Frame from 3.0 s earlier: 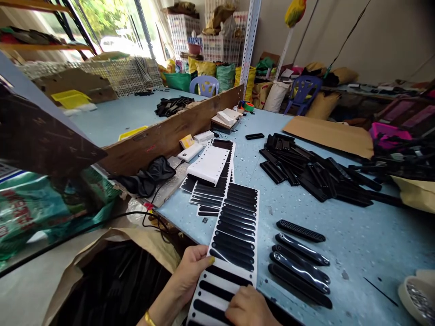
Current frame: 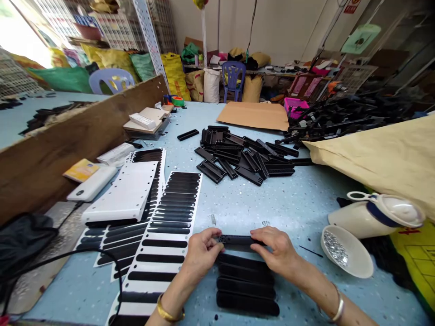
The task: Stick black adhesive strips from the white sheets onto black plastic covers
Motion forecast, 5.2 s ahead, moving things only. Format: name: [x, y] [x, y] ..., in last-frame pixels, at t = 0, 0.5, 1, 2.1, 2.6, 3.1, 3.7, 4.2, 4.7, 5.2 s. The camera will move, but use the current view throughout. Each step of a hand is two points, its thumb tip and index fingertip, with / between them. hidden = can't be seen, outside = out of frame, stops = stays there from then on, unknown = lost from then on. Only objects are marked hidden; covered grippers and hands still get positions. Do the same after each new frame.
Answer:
left hand: [223, 243]/[225, 235] [222, 244]/[224, 237] [222, 244]/[224, 237] [222, 236]/[225, 237] [222, 235]/[225, 237] [224, 231]/[225, 236] [227, 233]/[227, 239] [227, 234]/[228, 239] [226, 233]/[226, 238] [229, 235]/[230, 238]
right hand: [252, 243]/[246, 238] [248, 243]/[242, 240] [247, 243]/[243, 240] [248, 242]/[244, 240] [248, 242]/[245, 241] [248, 242]/[244, 242] [248, 242]/[244, 238] [249, 242]/[245, 237] [275, 228]/[271, 230] [257, 232]/[262, 244]

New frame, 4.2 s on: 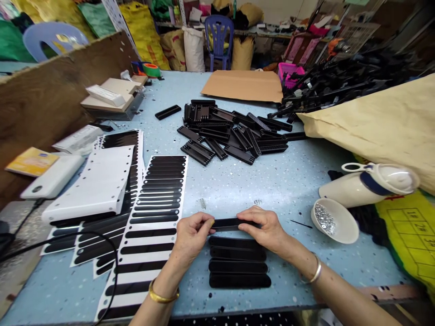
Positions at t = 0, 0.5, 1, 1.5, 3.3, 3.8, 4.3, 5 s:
batch of smooth black plastic covers: [239, 267] [239, 267] [239, 267] [242, 272] outside outside outside hidden
left hand: [216, 219]/[217, 224] [215, 218]/[215, 222] [219, 220]/[220, 222] [235, 259]/[241, 236] outside outside outside outside
right hand: [240, 224]/[235, 219] [266, 208]/[262, 209] [248, 213]/[253, 224] [249, 242]/[242, 231] unknown

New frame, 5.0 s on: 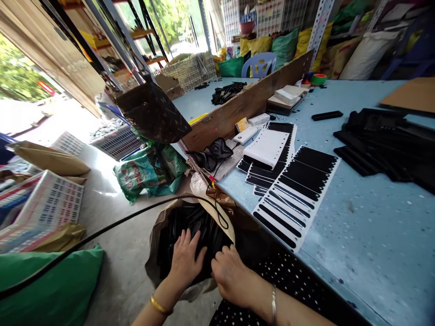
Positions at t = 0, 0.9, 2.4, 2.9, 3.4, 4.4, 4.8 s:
black patterned plastic cover: hidden hidden outside outside outside [419, 203] [422, 209]
black patterned plastic cover: hidden hidden [400, 195] [394, 192] [398, 201] [403, 211] [409, 216]
pair of black plastic covers: hidden hidden [401, 241] [401, 241] [401, 266] [395, 261] [395, 261]
left hand: [201, 246]/[201, 229] [330, 219]/[332, 210] [319, 192]/[324, 183] [343, 193]/[358, 189] [369, 227]/[381, 230] [372, 191]/[389, 189] [378, 200]/[390, 203]
right hand: [220, 277]/[216, 275] [400, 232]/[389, 228] outside [413, 208]/[416, 210] outside/[422, 225] outside/[425, 219] outside

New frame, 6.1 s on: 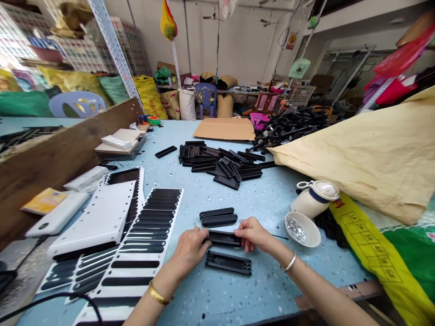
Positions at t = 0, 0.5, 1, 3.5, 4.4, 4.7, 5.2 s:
black patterned plastic cover: [224, 239] [221, 230] [221, 231] hidden hidden hidden hidden
row of black patterned plastic covers: hidden hidden hidden [219, 248] [221, 254] [227, 261] [229, 260]
left hand: [206, 243]/[208, 242] [205, 224]/[203, 228] [203, 267]/[204, 261] unknown
right hand: [234, 231]/[236, 236] [236, 230]/[240, 237] [251, 276]/[246, 266] [234, 214]/[228, 204] [237, 217]/[230, 225] [245, 232]/[234, 235] [249, 231]/[239, 232]

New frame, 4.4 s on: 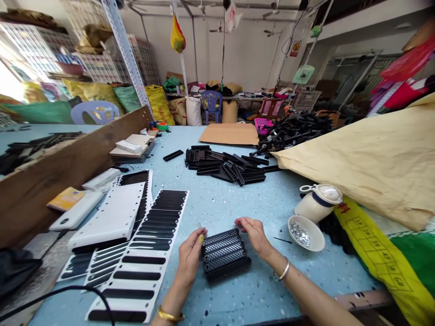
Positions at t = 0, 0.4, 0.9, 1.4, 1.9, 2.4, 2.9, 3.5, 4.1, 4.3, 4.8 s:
pinch of small silver washers: hidden hidden hidden hidden hidden hidden [303, 229] [225, 257] [227, 254] stops
left hand: [202, 235]/[207, 230] [210, 240]/[214, 234] [211, 240]/[214, 232] [203, 236]/[208, 231] [205, 237]/[209, 231] [206, 240]/[212, 233] [210, 243]/[210, 230] [203, 260]/[202, 241] [207, 259]/[205, 241] [217, 251]/[222, 241] [218, 241]/[225, 244]
right hand: [240, 218]/[233, 226] [248, 233]/[237, 235] [251, 231]/[242, 233] [297, 234]/[291, 223] [299, 237]/[297, 228] [294, 230]/[294, 232] [303, 227]/[299, 229] [228, 260]/[223, 262] [236, 240]/[231, 243] [263, 229]/[261, 228] [302, 228]/[297, 230]

